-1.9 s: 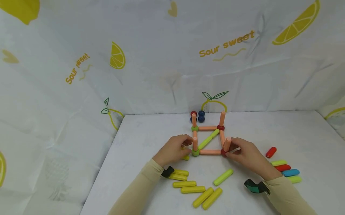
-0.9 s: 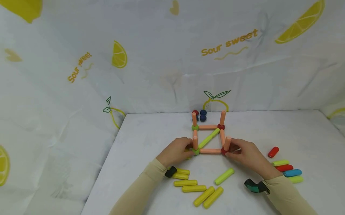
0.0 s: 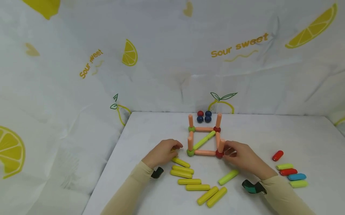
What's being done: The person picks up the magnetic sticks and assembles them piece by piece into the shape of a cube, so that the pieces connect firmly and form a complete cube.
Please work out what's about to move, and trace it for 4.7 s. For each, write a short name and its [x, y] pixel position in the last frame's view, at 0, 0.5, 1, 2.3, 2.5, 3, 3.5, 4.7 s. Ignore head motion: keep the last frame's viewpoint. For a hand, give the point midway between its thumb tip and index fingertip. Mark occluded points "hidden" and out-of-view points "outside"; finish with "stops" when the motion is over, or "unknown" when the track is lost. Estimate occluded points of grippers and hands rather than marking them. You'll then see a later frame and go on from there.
long yellow magnetic stick: [192, 157] [192, 157] [172, 152] [174, 149] [174, 147] [188, 143] [199, 140] [211, 134]
dark blue magnetic ball: [208, 113] [208, 113] [208, 113] [224, 115] [233, 117] [225, 133] [216, 139] [231, 136]
left hand: [184, 151] [181, 150] [175, 152] [178, 151] [179, 149] [194, 145] [204, 142] [191, 113]
right hand: [226, 154] [234, 135] [221, 111] [226, 118] [235, 119] [228, 135] [219, 140] [224, 137]

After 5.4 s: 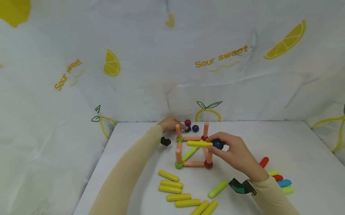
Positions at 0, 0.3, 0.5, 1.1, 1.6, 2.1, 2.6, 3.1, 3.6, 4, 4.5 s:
dark blue magnetic ball: [218, 144] [218, 144] [217, 144] [216, 145] [214, 145] [212, 145] stops
dark blue magnetic ball: [188, 129] [188, 129] [187, 129] [161, 131] [174, 143] stops
left hand: [189, 130] [190, 130] [189, 129] [166, 131] [180, 145] [182, 146] [181, 147] [181, 147] [180, 146] [172, 157] [198, 185]
right hand: [212, 146] [212, 146] [212, 146] [209, 146] [208, 147] [207, 147] [207, 147] [207, 148] [207, 146] [229, 141] [273, 168]

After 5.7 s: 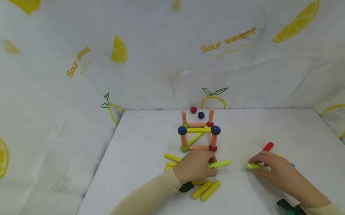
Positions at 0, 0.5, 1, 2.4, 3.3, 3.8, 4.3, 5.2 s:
long lime green magnetic stick: [219, 164] [193, 158] [194, 157] [197, 146] hidden hidden hidden hidden
short lime green magnetic stick: [256, 166] [216, 156] [212, 154] [210, 146] [207, 140] [206, 138] stops
left hand: [219, 170] [195, 161] [196, 160] [199, 147] [211, 144] [208, 142] [207, 142] [205, 141]
right hand: [256, 171] [217, 160] [214, 158] [212, 151] [218, 135] [215, 134] [214, 135] [213, 136]

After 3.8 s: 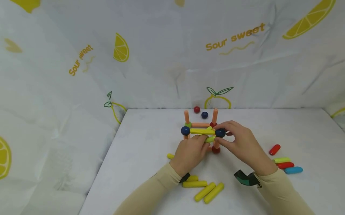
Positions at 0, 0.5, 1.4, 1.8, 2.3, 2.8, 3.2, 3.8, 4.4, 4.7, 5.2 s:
left hand: [212, 143] [211, 143] [209, 142] [209, 142] [196, 132] [191, 132] [191, 132] [206, 147] [206, 143] [192, 149] [187, 149]
right hand: [219, 135] [218, 136] [217, 137] [217, 137] [217, 138] [217, 137] [216, 138] [217, 138] [216, 137] [225, 123] [219, 127]

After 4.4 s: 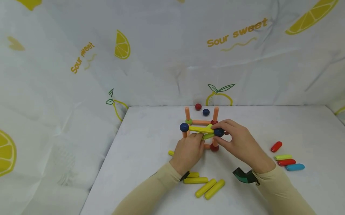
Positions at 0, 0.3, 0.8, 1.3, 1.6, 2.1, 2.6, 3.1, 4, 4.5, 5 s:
magnetic cube frame with peach sticks: [201, 134] [199, 134] [197, 134] [202, 137] [195, 136] [183, 133] [185, 130] stops
long yellow magnetic stick: [201, 129] [201, 130] [202, 131] [194, 129] [183, 122] [174, 118] stops
dark blue magnetic ball: [219, 132] [219, 133] [220, 134] [203, 142] [183, 136] [172, 130] stops
dark blue magnetic ball: [184, 127] [184, 128] [184, 128] [186, 117] [183, 110] [178, 106] stops
long lime green magnetic stick: [198, 140] [195, 141] [196, 142] [191, 137] hidden hidden hidden hidden hidden hidden hidden
short lime green magnetic stick: [209, 136] [208, 137] [209, 137] [197, 139] hidden hidden hidden hidden hidden hidden hidden
long yellow magnetic stick: [172, 153] [172, 153] [172, 153] [172, 153] [172, 153] [172, 153] [172, 153] [174, 156] [192, 131] stops
dark blue magnetic ball: [206, 112] [206, 112] [206, 112] [206, 112] [206, 112] [206, 112] [206, 112] [210, 111] [214, 127] [210, 130] [208, 131]
left hand: [207, 140] [193, 146] [188, 146] [186, 134] [183, 126] [174, 129] [174, 153] [181, 156] [197, 133] stops
right hand: [217, 134] [227, 120] [220, 125] [229, 143] [220, 149] [210, 149] [218, 114] [211, 114] [218, 128] [213, 131] [211, 133]

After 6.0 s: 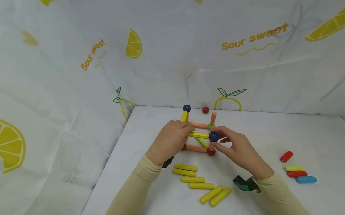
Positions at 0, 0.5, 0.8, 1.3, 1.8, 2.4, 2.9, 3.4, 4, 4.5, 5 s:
long yellow magnetic stick: [186, 167] [186, 167] [186, 167] [189, 169] [189, 168] [189, 166] [203, 158] [203, 158] [201, 150] [198, 149] [198, 147]
short lime green magnetic stick: [293, 168] [293, 168] [293, 168] [294, 168] [295, 169] [280, 163] [231, 156] [224, 159] [216, 153] [209, 152] [207, 150]
left hand: [194, 135] [194, 135] [196, 135] [193, 167] [194, 168] [194, 167] [209, 159] [210, 159] [202, 153] [199, 150] [201, 150]
right hand: [215, 139] [215, 139] [216, 139] [258, 144] [300, 168] [281, 165] [231, 159] [224, 162] [219, 158] [213, 157] [215, 154]

